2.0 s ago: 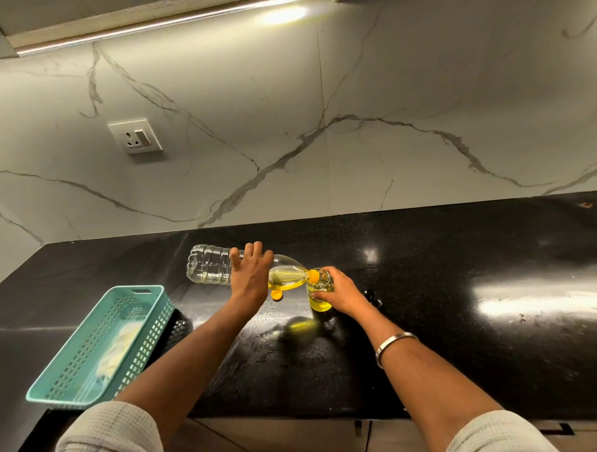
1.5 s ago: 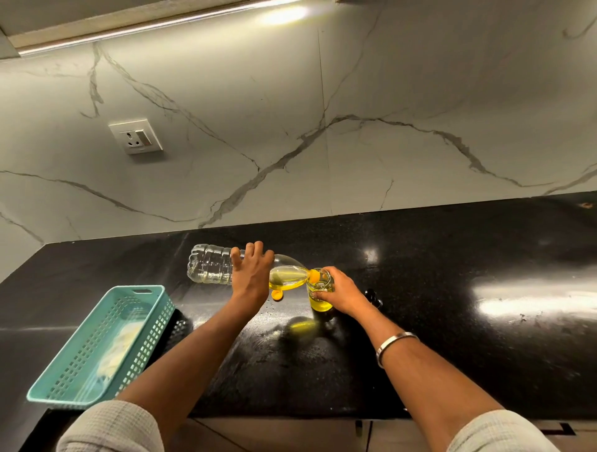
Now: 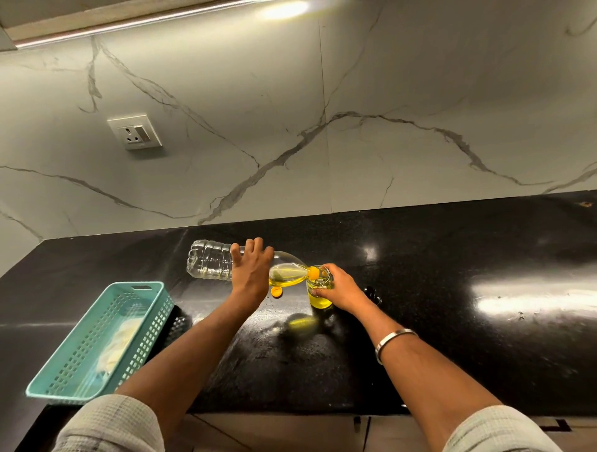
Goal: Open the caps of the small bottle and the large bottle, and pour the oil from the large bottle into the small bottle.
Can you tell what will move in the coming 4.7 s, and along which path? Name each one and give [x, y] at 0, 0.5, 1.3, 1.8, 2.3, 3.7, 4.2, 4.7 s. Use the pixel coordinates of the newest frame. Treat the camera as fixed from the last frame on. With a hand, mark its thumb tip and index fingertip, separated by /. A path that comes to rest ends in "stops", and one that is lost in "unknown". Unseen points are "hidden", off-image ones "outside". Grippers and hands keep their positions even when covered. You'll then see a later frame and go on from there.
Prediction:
large clear plastic oil bottle: [252, 265] [252, 264] [252, 264] [252, 262] [253, 260] [254, 256] [254, 254] [254, 250]
left hand: [257, 265]/[270, 250] [258, 266]/[270, 251] [259, 264]/[270, 250] [258, 263]/[270, 248] [258, 264]/[271, 248] [263, 261]/[274, 243] stops

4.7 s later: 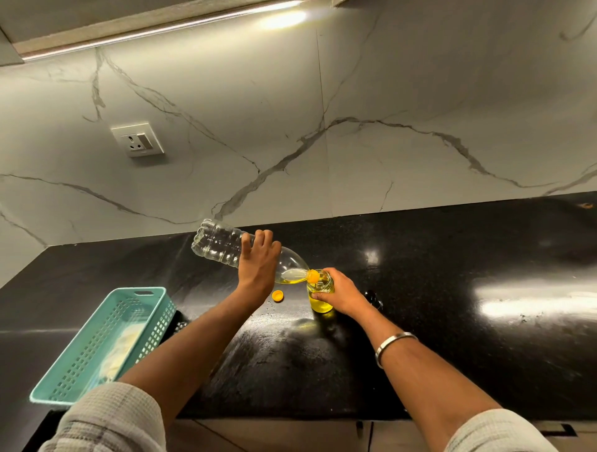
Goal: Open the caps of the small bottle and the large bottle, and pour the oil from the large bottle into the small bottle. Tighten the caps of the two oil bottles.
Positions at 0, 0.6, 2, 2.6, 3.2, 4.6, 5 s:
large clear plastic oil bottle: [255, 255] [256, 254] [260, 247] [260, 247] [255, 266] [249, 282] [237, 286]
left hand: [264, 263]/[275, 244] [267, 266]/[277, 243] [271, 261]/[282, 238] [270, 263]/[281, 237] [265, 271]/[275, 252] [268, 285]/[252, 264] [252, 289]/[236, 272]
right hand: [313, 297]/[319, 276] [313, 296]/[320, 275] [313, 296]/[319, 275] [312, 297]/[319, 275] [313, 297]/[319, 275] [318, 247]/[304, 239] [273, 286]/[266, 276]

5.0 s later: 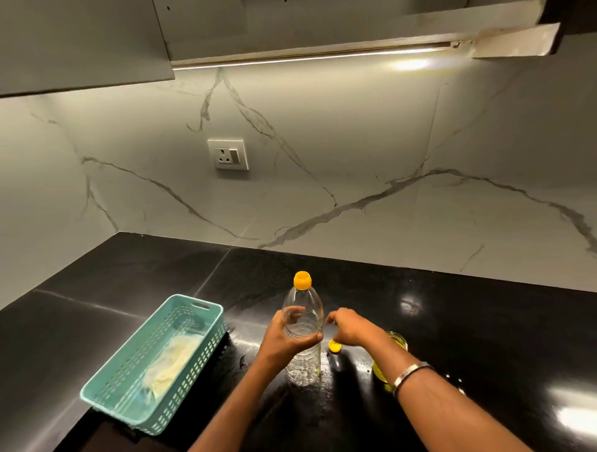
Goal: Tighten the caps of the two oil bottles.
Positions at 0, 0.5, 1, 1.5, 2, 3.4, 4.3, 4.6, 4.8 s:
yellow bottle cap: [335, 346] [331, 347] [313, 285] [297, 274] [294, 289] [302, 283] [296, 277] stops
left hand: [320, 339]/[304, 313] [312, 338]/[297, 314] [321, 339]/[305, 314] [320, 345]/[305, 319] [319, 346]/[303, 318] [324, 341]/[306, 315] [316, 333]/[285, 329] [337, 350]/[337, 344] [382, 362]/[383, 354]
right hand: [336, 336]/[327, 321] [337, 344]/[331, 339] [305, 291]/[308, 281] [303, 275]/[300, 264] [298, 292]/[292, 278] [302, 288]/[304, 280] [321, 311]/[322, 276] [350, 329]/[342, 305] [383, 338]/[369, 320]

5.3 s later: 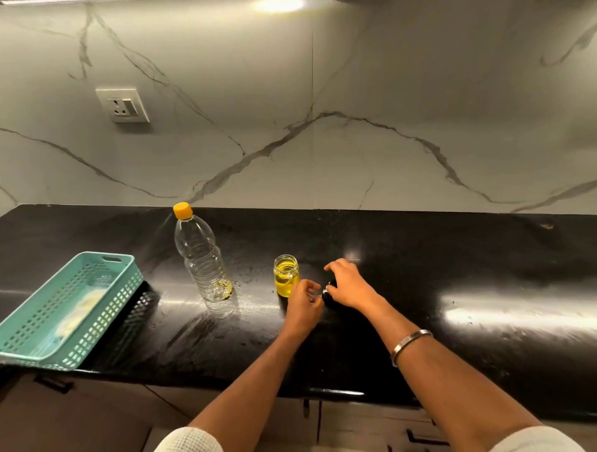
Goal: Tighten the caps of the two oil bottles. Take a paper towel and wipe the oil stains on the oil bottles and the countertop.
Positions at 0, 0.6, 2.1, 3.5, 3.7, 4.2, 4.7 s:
black oil sprayer cap: [330, 292] [328, 289] [282, 259] hidden [286, 261] stops
left hand: [317, 298]/[317, 288] [295, 302]/[289, 294] [297, 283]/[284, 264] [285, 288]/[269, 269] [258, 288]/[250, 282] [161, 318]/[162, 309] [36, 325]/[43, 310]
right hand: [328, 286]/[327, 268] [325, 298]/[328, 279] [268, 266]/[283, 247] [259, 258]/[265, 247] [242, 270]/[243, 269] [164, 313]/[160, 312] [83, 299]/[75, 300]

